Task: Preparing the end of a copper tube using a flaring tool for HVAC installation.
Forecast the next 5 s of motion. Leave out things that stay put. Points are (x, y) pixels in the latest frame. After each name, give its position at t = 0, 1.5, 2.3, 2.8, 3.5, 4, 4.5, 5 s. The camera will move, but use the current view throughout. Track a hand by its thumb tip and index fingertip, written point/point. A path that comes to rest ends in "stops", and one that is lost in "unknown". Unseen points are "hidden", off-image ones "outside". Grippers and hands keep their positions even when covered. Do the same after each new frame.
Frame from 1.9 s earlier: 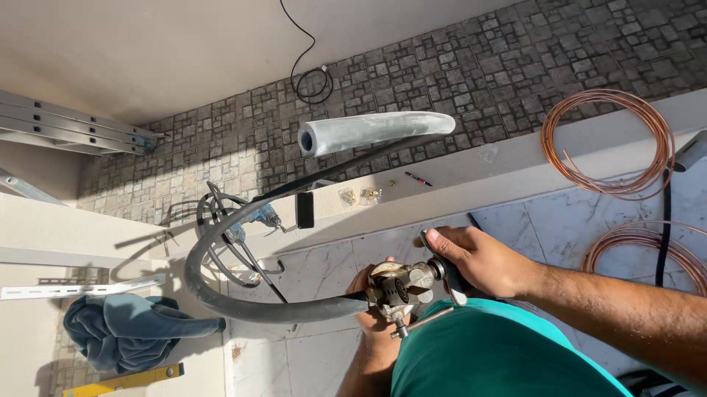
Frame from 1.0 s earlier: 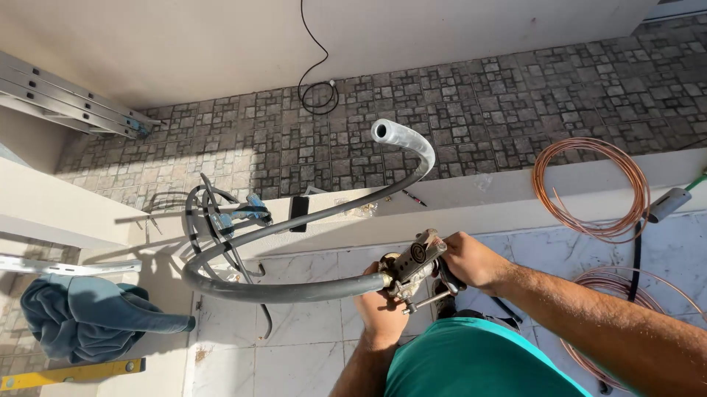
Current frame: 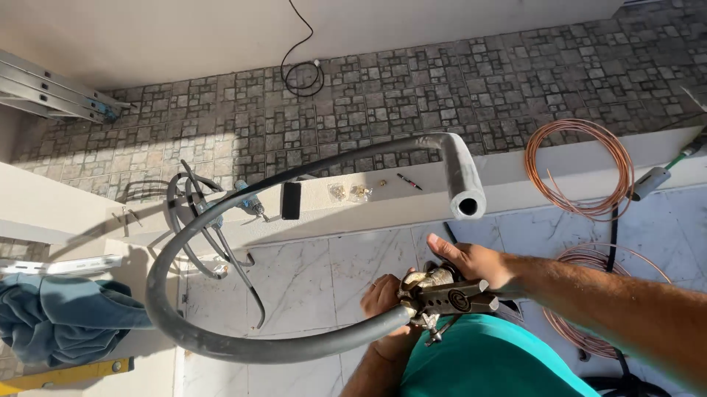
metal flaring tool: (440, 296) (362, 291) (436, 272) (378, 278) (451, 306) (377, 279) (389, 292) (386, 297)
copper tube in gray foam insulation: (249, 192) (467, 205) (283, 192) (415, 197) (238, 38) (376, 192) (251, 177) (288, 154)
left hand: (417, 282)/(402, 280) (378, 289)/(365, 279) (422, 270)/(413, 265) (389, 281)/(382, 269) (423, 259)/(409, 276) (385, 275)/(378, 264) (386, 278)/(370, 272) (377, 277)/(368, 275)
right hand: (437, 234)/(441, 271) (446, 347)/(409, 261) (435, 225)/(447, 260) (452, 269)/(433, 241) (453, 259)/(440, 251) (439, 293)/(424, 247) (447, 243)/(427, 258) (470, 323)/(432, 246)

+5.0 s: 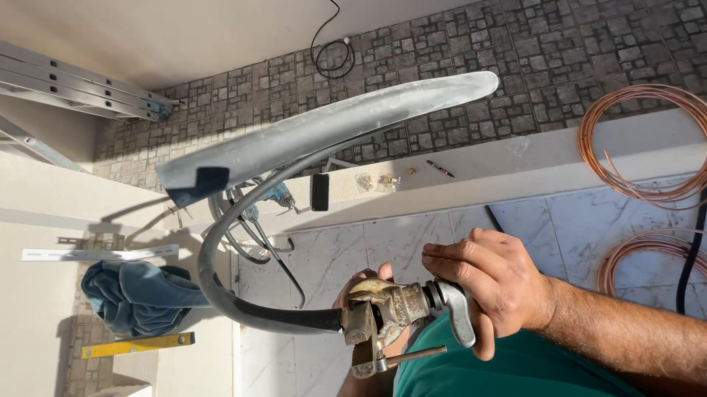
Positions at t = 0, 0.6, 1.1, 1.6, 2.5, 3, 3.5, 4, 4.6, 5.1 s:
metal flaring tool: (393, 311) (390, 299) (402, 314) (405, 350) (379, 305) (373, 298) (373, 341) (395, 346) (410, 353) (381, 323)
copper tube in gray foam insulation: (293, 169) (248, 189) (381, 216) (247, 238) (438, 233) (434, 224) (418, 261) (410, 263) (387, 214) (440, 259)
left hand: (391, 285)/(380, 284) (384, 279)/(362, 279) (353, 307)/(383, 295) (433, 384)/(386, 310) (408, 318)/(368, 279) (403, 292)/(373, 278) (394, 358)/(361, 317) (413, 363)/(380, 317) (440, 372)/(403, 320) (416, 338)/(380, 304)
right hand: (468, 350)/(432, 264) (443, 254)/(445, 272) (446, 342)/(447, 308) (452, 380)/(444, 325) (428, 316)/(420, 246) (425, 288)/(419, 263) (443, 334)/(425, 313) (444, 369)/(422, 321) (496, 356)/(448, 345) (448, 324)/(438, 307)

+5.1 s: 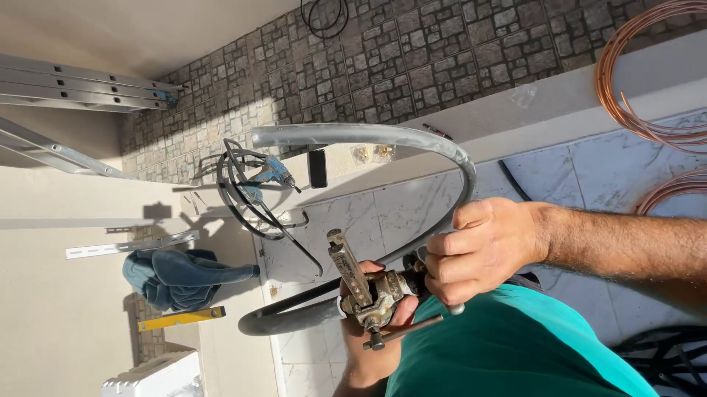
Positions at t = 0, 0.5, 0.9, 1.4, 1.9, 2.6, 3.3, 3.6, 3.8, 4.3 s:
metal flaring tool: (378, 296) (385, 335) (387, 325) (374, 323) (388, 317) (383, 307) (394, 312) (386, 313) (388, 312) (387, 318)
copper tube in gray foam insulation: (442, 224) (362, 194) (331, 181) (344, 182) (378, 187) (383, 185) (379, 191) (361, 182) (355, 181) (332, 176)
left hand: (415, 309)/(380, 273) (412, 349)/(376, 300) (416, 348)/(375, 295) (401, 334)/(363, 288) (422, 335)/(381, 282) (410, 326)/(375, 274) (427, 331)/(388, 280) (416, 328)/(382, 282) (417, 329)/(384, 283) (424, 334)/(381, 285)
right hand: (447, 296)/(435, 281) (442, 343)/(431, 299) (437, 347)/(415, 307) (473, 321)/(433, 283) (434, 320)/(423, 278) (447, 324)/(436, 325) (470, 306)/(461, 249) (502, 354)/(466, 321) (497, 321)/(485, 312) outside/(456, 342)

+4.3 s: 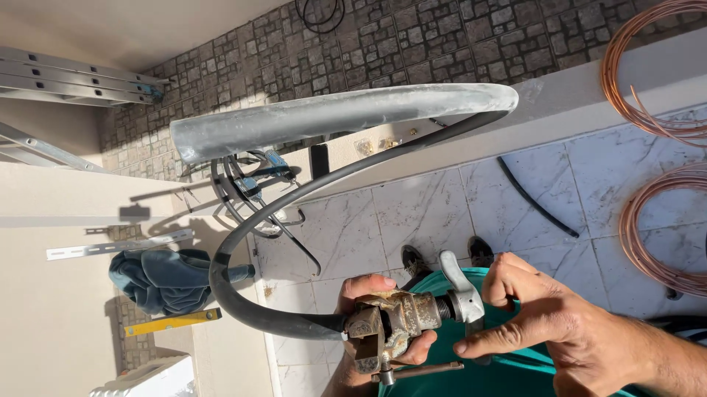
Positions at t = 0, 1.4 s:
metal flaring tool: (398, 321) (411, 325)
copper tube in gray foam insulation: (337, 175) (291, 180)
left hand: (434, 336)/(389, 287) (444, 339)/(399, 296)
right hand: outside/(471, 343) (534, 371)/(484, 334)

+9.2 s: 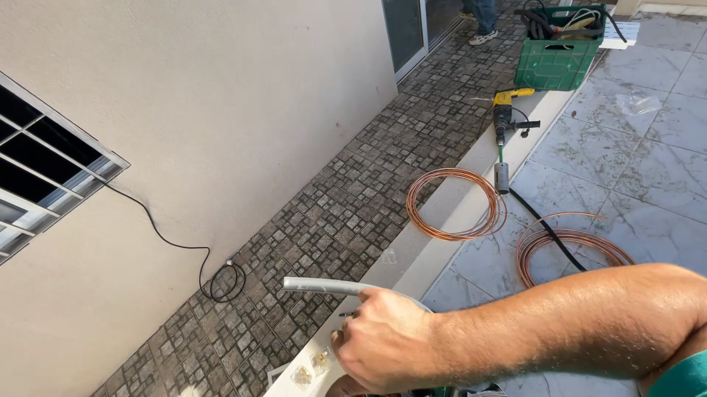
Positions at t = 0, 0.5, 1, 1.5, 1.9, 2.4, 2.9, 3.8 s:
metal flaring tool: (345, 331) (351, 373) (360, 375) (369, 389) (367, 387) (367, 392) (388, 393) (379, 394)
copper tube in gray foam insulation: hidden hidden hidden (354, 331) (346, 332) (354, 332) (371, 321) (408, 306)
right hand: (357, 375)/(361, 345) (385, 393)/(385, 392) outside/(386, 386) outside/(397, 388) outside outside/(392, 386) (430, 396)/(405, 359) outside/(378, 366)

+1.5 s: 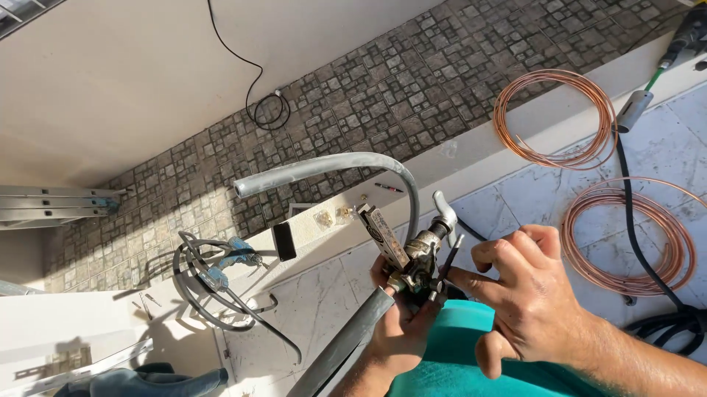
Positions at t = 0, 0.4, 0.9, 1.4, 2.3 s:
metal flaring tool: (414, 262) (410, 259) (409, 263) (425, 272) (414, 268)
copper tube in gray foam insulation: (413, 204) (403, 201) (411, 205) (432, 202) (482, 206)
left hand: (438, 300)/(429, 275) (435, 301)/(421, 276) (431, 302)/(412, 269) (439, 312)/(424, 270) (420, 298)/(398, 249)
right hand: (473, 375)/(451, 277) (468, 386)/(431, 324) (474, 364)/(443, 272) (474, 296)/(466, 255) (438, 290)/(428, 246)

